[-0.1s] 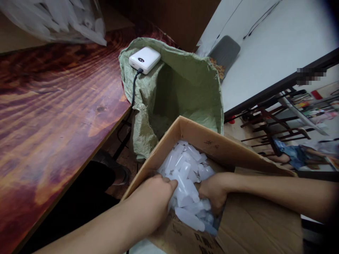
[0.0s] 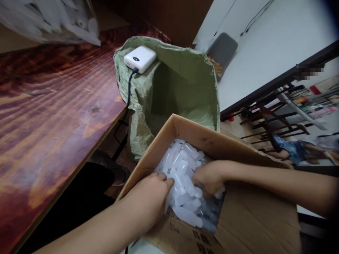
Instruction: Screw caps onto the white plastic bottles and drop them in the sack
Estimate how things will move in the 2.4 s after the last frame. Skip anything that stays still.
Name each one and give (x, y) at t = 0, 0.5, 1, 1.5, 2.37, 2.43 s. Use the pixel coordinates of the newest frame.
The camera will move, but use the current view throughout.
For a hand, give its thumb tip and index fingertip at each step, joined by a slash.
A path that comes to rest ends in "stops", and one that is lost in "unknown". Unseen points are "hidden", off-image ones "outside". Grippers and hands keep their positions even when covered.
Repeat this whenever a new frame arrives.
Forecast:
bunch of white plastic bottles: hidden (205, 182) (173, 169) (167, 178) (164, 187) (164, 186)
left hand: (159, 194)/(172, 188) (177, 193)/(176, 192) (166, 156)/(176, 158) (165, 150)/(178, 161) (163, 162)/(175, 178) (164, 160)/(175, 177)
right hand: (200, 202)/(203, 197) (187, 180)/(190, 188) (169, 169)/(161, 158) (179, 163)/(170, 165) (174, 178)/(173, 175) (175, 174)/(174, 172)

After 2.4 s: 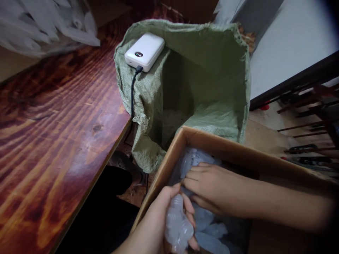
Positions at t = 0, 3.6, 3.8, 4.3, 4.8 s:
bunch of white plastic bottles: (178, 224) (177, 244) (174, 245) (177, 245) (180, 236)
left hand: (178, 184)/(192, 212) (180, 176)/(183, 205) (179, 176)/(183, 207) (184, 181)/(184, 212) (187, 184)/(188, 217)

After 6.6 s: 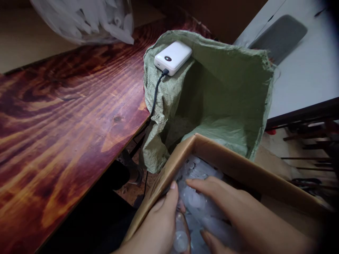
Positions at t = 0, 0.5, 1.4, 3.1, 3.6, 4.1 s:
white plastic bottle: (213, 210) (206, 212) (207, 193) hidden hidden hidden
left hand: (171, 181)/(184, 209) (176, 179)/(191, 208) (182, 189)/(186, 235) (176, 193)/(188, 218) (181, 192)/(189, 219) (177, 194)/(184, 223)
right hand: (208, 221)/(187, 189) (204, 219)/(183, 196) (200, 205)/(189, 179) unknown

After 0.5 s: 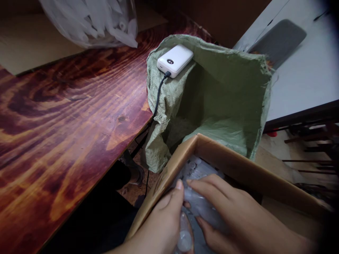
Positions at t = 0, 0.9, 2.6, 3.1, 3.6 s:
white plastic bottle: (208, 210) (208, 191) hidden hidden hidden
left hand: (178, 178)/(193, 207) (184, 188)/(188, 232) (177, 191)/(189, 215) (182, 191)/(191, 216) (179, 192)/(186, 220)
right hand: (205, 216)/(185, 194) (202, 202)/(191, 178) unknown

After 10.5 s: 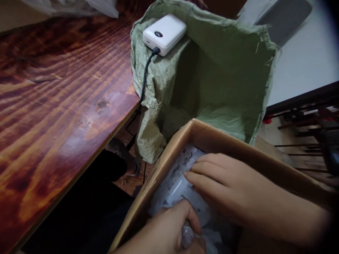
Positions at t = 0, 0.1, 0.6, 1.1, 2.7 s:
bunch of white plastic bottles: (188, 237) (192, 241) (189, 228) (179, 236) (177, 231)
white plastic bottle: hidden hidden hidden (208, 207) (196, 205)
left hand: (209, 240)/(197, 235) (210, 246)/(196, 246) (209, 240)/(199, 232) (190, 177)/(189, 212) (184, 174)/(190, 209)
right hand: (199, 190)/(187, 184) (189, 195)/(179, 189) unknown

